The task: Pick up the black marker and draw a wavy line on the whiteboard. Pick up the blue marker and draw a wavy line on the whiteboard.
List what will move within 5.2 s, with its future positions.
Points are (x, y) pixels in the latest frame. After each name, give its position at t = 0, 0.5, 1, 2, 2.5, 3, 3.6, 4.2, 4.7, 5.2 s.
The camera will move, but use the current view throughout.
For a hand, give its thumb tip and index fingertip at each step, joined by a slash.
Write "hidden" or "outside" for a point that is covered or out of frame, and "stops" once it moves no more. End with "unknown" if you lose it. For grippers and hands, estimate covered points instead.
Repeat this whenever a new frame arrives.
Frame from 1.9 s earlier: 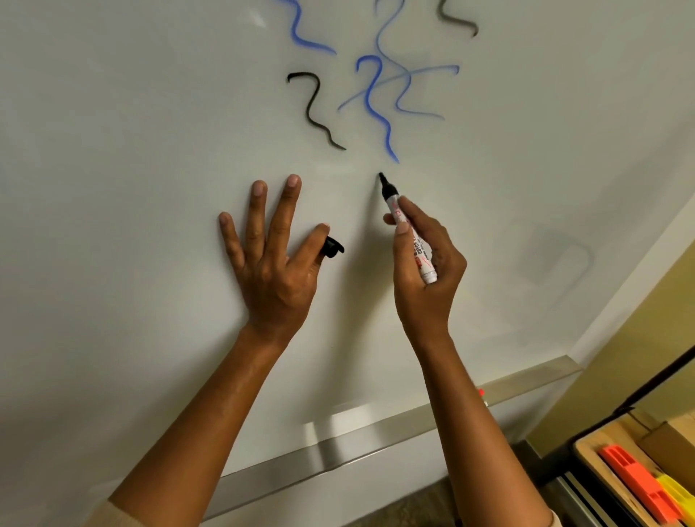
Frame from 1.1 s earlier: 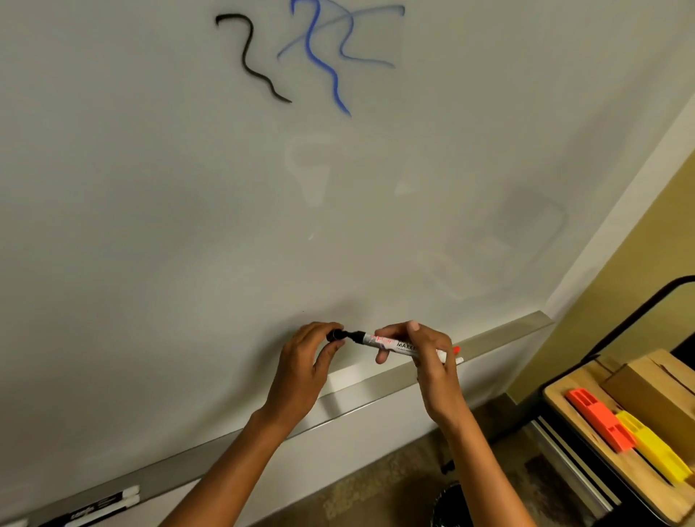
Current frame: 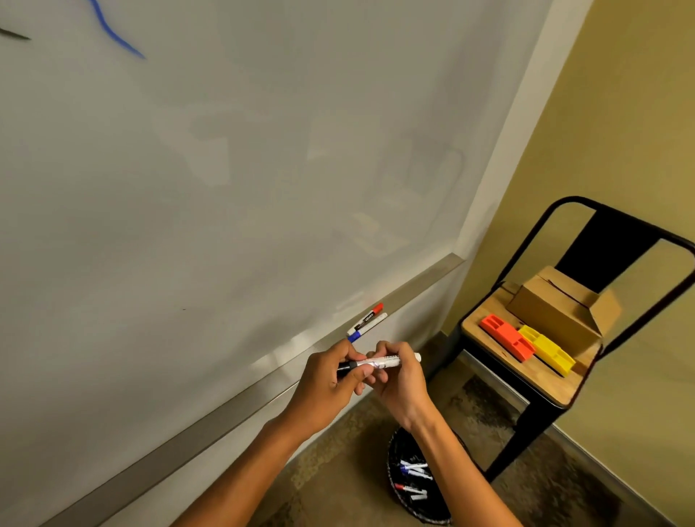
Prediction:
black marker: (378, 363) (427, 396) (454, 422) hidden hidden hidden hidden hidden hidden hidden
blue marker: (368, 327) (368, 327) (368, 327) (368, 327) (356, 340) (328, 360) (278, 360) (293, 337) (402, 280) (314, 236)
blue marker cap: (354, 337) (354, 337) (354, 337) (354, 337) (346, 345) (315, 365) (251, 378) (253, 370) (230, 325) (199, 263)
left hand: (370, 364)/(366, 364) (399, 402)/(387, 362) (416, 420)/(407, 380) (361, 377)/(343, 350) (334, 371)/(316, 348) (315, 370)/(298, 352) (249, 386)/(243, 385) (238, 383)/(243, 392) (245, 378)/(271, 403) (193, 266)/(199, 253)
right hand: (383, 346)/(377, 366) (412, 384)/(414, 371) (437, 435)/(476, 397) (370, 353)/(380, 320) (361, 342)/(350, 329) (327, 361)/(316, 355) (262, 359)/(283, 324) (260, 335)/(247, 365) (380, 277)/(364, 287) (273, 228)/(255, 227)

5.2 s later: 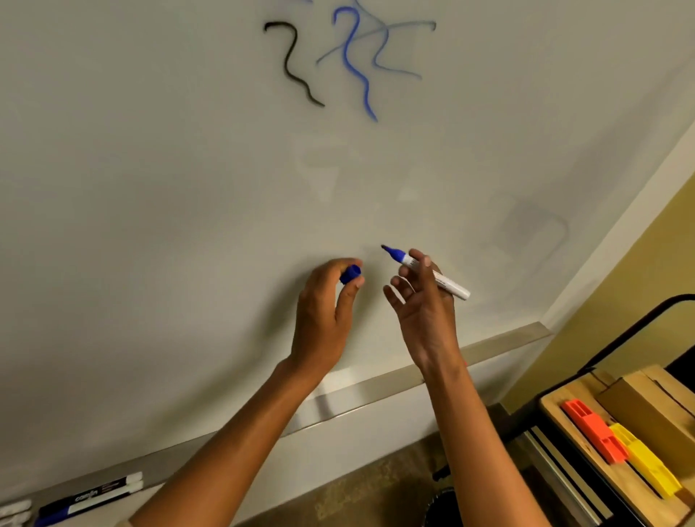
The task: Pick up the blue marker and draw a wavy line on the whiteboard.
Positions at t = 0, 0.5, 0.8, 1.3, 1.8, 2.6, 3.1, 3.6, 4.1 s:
blue marker: (427, 273) (386, 163) (368, 148) (434, 166) (492, 194) (497, 169) (492, 273) (420, 319) (302, 374)
blue marker cap: (350, 274) (317, 176) (330, 183) (331, 184) (341, 198) (374, 223) (405, 269) (368, 315) (265, 388)
left hand: (358, 275)/(358, 265) (321, 172)/(317, 161) (327, 173)/(325, 154) (330, 176)/(326, 158) (343, 192)/(338, 179) (378, 224)/(376, 211) (408, 274)/(405, 259) (373, 321)/(374, 308) (292, 382)/(285, 385)
right hand: (422, 259)/(404, 255) (387, 154)/(377, 128) (368, 142)/(365, 115) (434, 158)/(430, 136) (491, 185)/(479, 169) (493, 164)/(493, 145) (511, 251)/(477, 260) (428, 296)/(402, 315) (303, 352)/(290, 378)

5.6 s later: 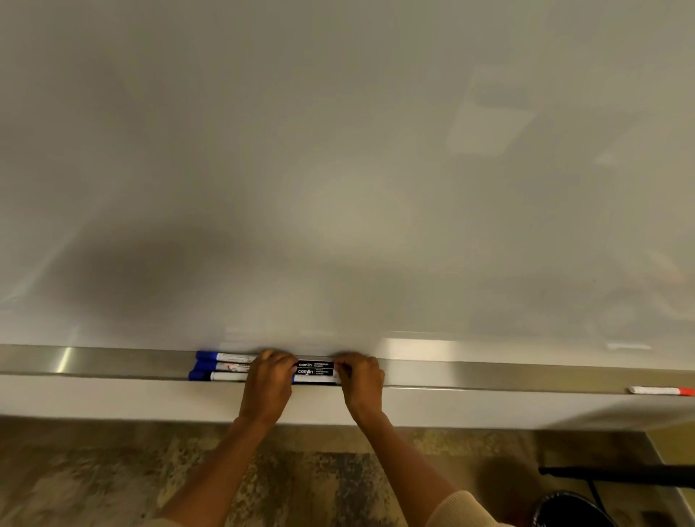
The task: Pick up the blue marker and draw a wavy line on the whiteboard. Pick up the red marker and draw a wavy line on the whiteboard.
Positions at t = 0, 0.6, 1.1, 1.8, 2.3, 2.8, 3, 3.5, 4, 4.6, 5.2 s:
red marker: (662, 390) (662, 390) (662, 390) (662, 390) (655, 391) (603, 387) (605, 367) (689, 333) outside outside outside
red marker cap: (686, 391) (686, 391) (686, 391) (686, 391) (685, 393) (668, 375) (660, 365) (634, 336) outside outside outside
left hand: (288, 375)/(294, 367) (394, 396)/(385, 378) (525, 436)/(512, 387) (643, 443)/(625, 396) (672, 430)/(640, 381) (653, 416)/(619, 367) (662, 405)/(618, 352) (674, 345)/(655, 347) outside/(684, 322) outside outside
right hand: (340, 364)/(333, 358) (407, 385)/(422, 361) (531, 410)/(553, 387) (655, 412)/(671, 377) (653, 414)/(646, 383) (606, 390)/(598, 379) (602, 366)/(600, 367) outside/(693, 330) outside outside outside

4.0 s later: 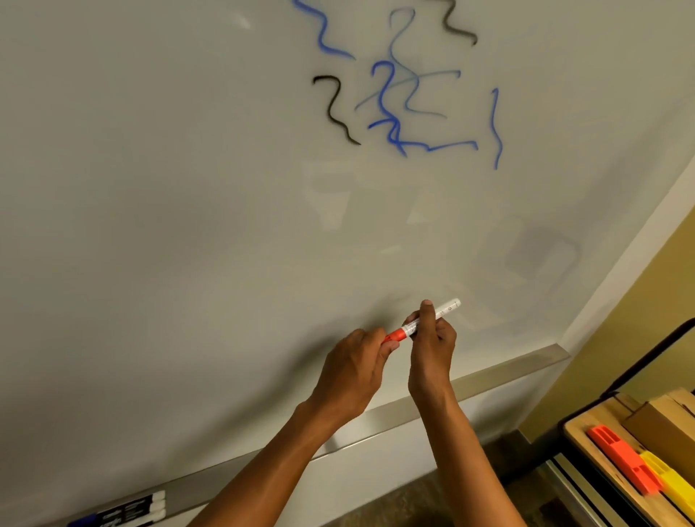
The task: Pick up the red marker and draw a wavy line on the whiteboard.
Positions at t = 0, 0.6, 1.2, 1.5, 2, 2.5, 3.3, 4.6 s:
red marker: (422, 321) (452, 230) (304, 119) (330, 167) (402, 269) (445, 370) (538, 410) outside
red marker cap: (395, 336) (309, 237) (291, 194) (290, 195) (313, 256) (396, 360) (500, 402) outside
left hand: (395, 345)/(385, 348) (305, 232)/(308, 232) (282, 180)/(276, 160) (283, 183)/(277, 169) (316, 253)/(314, 244) (400, 361)/(402, 354) (533, 407)/(527, 411) outside/(530, 501)
right hand: (430, 301)/(405, 319) (450, 208)/(437, 203) (303, 117)/(305, 78) (326, 163)/(324, 131) (400, 256)/(384, 246) (463, 343)/(429, 365) (539, 393)/(533, 405) outside

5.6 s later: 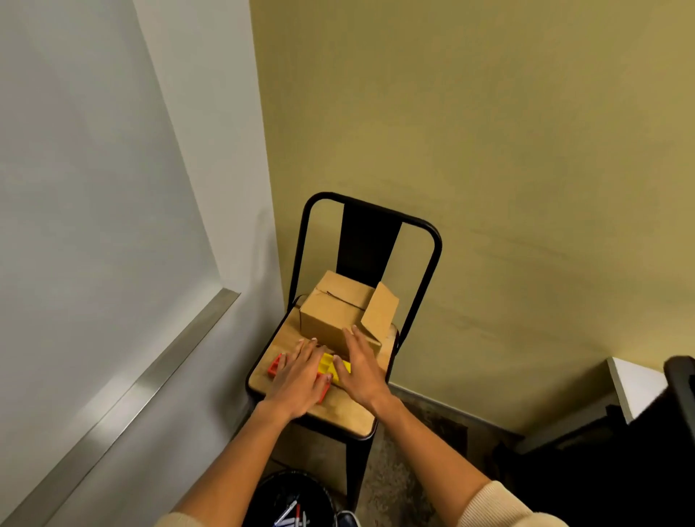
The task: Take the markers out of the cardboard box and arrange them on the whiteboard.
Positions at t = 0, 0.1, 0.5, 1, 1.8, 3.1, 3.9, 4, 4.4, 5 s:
cardboard box: (347, 313) (347, 313) (348, 313) (353, 319) (357, 319) (355, 330) (358, 316) stops
bunch of red and blue markers: hidden hidden hidden hidden (367, 318) (352, 313) (337, 280) (318, 293) (202, 403) outside
left hand: (329, 371)/(325, 344) (332, 354)/(330, 327) (344, 331)/(341, 310) (355, 320)/(350, 304) (351, 313)/(340, 322) (344, 322)/(332, 301) (314, 282)/(324, 285) (300, 287)/(312, 294) (208, 393)/(208, 385) outside
right hand: (336, 356)/(346, 326) (337, 347)/(343, 319) (347, 335)/(360, 309) (359, 324)/(365, 319) (379, 308)/(376, 288) (350, 323)/(350, 314) (316, 300)/(328, 302) (297, 316)/(306, 319) (192, 431)/(204, 422) outside

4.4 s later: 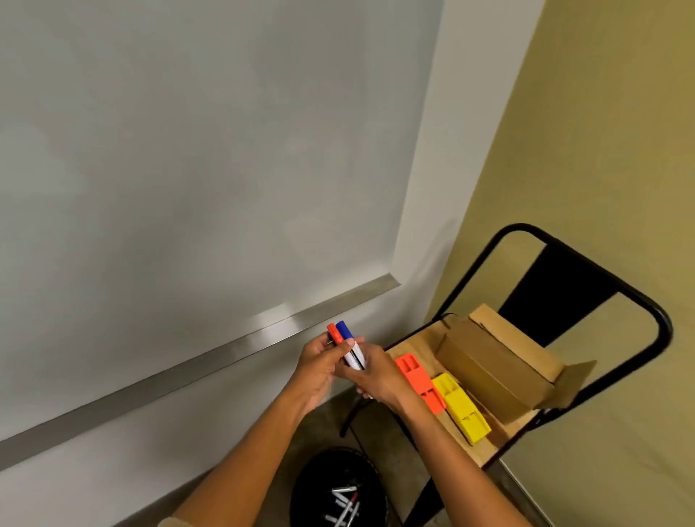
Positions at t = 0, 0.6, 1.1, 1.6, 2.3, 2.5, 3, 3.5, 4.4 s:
bunch of red and blue markers: (350, 349) (70, 502) outside outside outside outside outside outside outside
left hand: (353, 345)/(355, 339) (89, 466)/(92, 454) outside outside outside outside outside outside outside
right hand: (331, 365)/(340, 364) (92, 505)/(105, 492) outside/(10, 469) outside outside/(31, 421) outside/(11, 433) outside/(16, 443) (1, 459)/(11, 441) (45, 434)/(59, 417)

